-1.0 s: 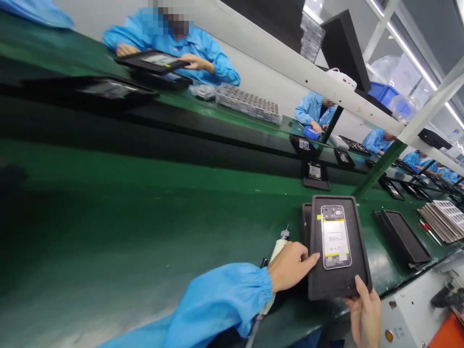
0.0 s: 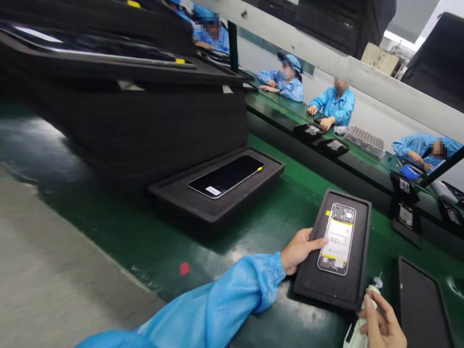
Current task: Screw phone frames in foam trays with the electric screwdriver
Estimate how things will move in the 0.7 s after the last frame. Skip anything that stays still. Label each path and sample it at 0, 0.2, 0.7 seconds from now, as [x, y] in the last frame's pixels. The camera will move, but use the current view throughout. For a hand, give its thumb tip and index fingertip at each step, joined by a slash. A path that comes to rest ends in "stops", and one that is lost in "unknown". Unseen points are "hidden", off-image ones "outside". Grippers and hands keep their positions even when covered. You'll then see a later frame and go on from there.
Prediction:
right hand: [365, 297]/[369, 293] [367, 292]/[371, 288] [338, 259]/[345, 261]

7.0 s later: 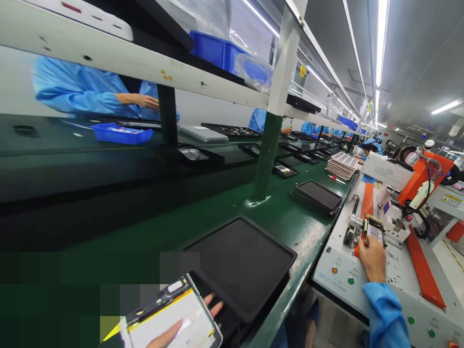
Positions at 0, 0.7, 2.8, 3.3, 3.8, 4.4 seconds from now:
black foam tray: [239, 264] [239, 264] [239, 264] [239, 267] [245, 265] [198, 287]
phone with exposed battery: [374, 233] [375, 225] [238, 253] [245, 256] [248, 254] [211, 262]
phone with exposed battery: hidden outside [373, 226] [362, 233] hidden hidden
right hand: [357, 240]/[361, 240] [374, 235]/[372, 232] [364, 239]/[367, 235] unknown

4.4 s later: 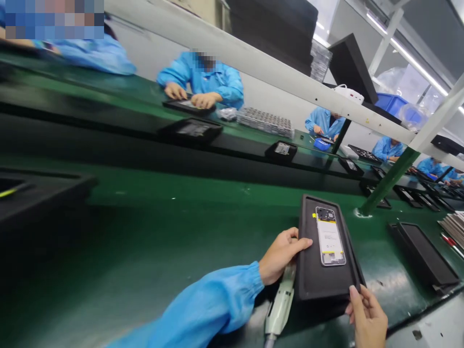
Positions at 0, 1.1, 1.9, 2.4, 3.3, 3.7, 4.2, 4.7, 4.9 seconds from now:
white electric screwdriver: [282, 300] hidden [290, 288] [290, 288] [288, 258] [223, 263] [222, 266] [225, 271] [222, 278]
black foam tray: [326, 247] [183, 315] [196, 307] stops
phone with exposed battery: [330, 236] [206, 289] stops
left hand: [312, 240]/[301, 241] [141, 290]/[149, 294] [201, 269]/[221, 248] [161, 264]/[178, 252] [160, 269]/[179, 266] stops

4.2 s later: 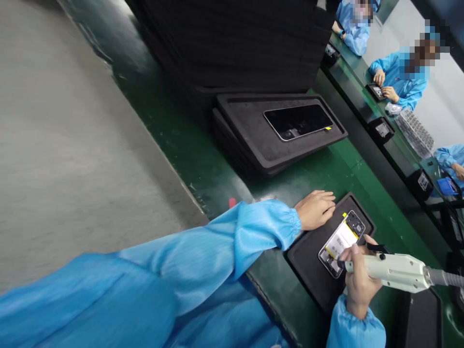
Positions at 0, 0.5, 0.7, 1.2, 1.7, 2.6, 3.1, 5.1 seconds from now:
white electric screwdriver: [390, 271] [386, 273] [404, 295] [374, 294] [380, 293] [386, 289] stops
black foam tray: [331, 250] [331, 250] [331, 250] [331, 250] [331, 250] [328, 245] [333, 188] hidden
phone with exposed battery: [341, 243] [341, 243] [341, 243] [343, 244] [344, 243] [337, 241] [342, 176] hidden
left hand: [334, 208]/[336, 211] [334, 208]/[336, 210] [334, 209]/[336, 210] [353, 245]/[359, 231] [348, 254]/[366, 227] [321, 229]/[324, 214] unknown
right hand: [355, 247]/[355, 252] [350, 248]/[358, 243] [360, 256]/[373, 243] [384, 292]/[387, 274] [371, 278]/[369, 259] [349, 257]/[357, 247] [340, 203]/[335, 195] [445, 285]/[442, 279]

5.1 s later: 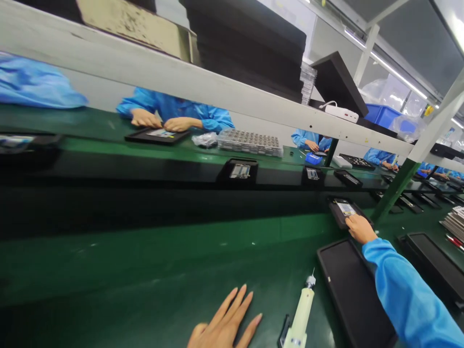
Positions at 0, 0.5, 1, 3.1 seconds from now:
black foam tray: [349, 214] [365, 289] [383, 287] [387, 294]
phone with exposed battery: [347, 210] [360, 276] [379, 276] [337, 325]
right hand: [349, 228]/[346, 226] [391, 339]/[383, 307] [390, 307]/[401, 292] [458, 331]/[433, 328]

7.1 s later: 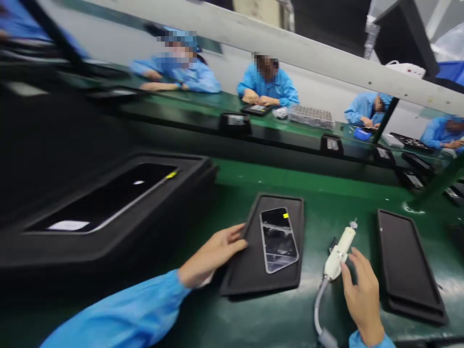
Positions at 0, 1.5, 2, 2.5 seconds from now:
phone with exposed battery: [278, 239] [261, 239] stops
left hand: [249, 234]/[248, 225] [253, 236]/[263, 211] stops
right hand: [342, 269]/[346, 257] [291, 270]/[300, 252] stops

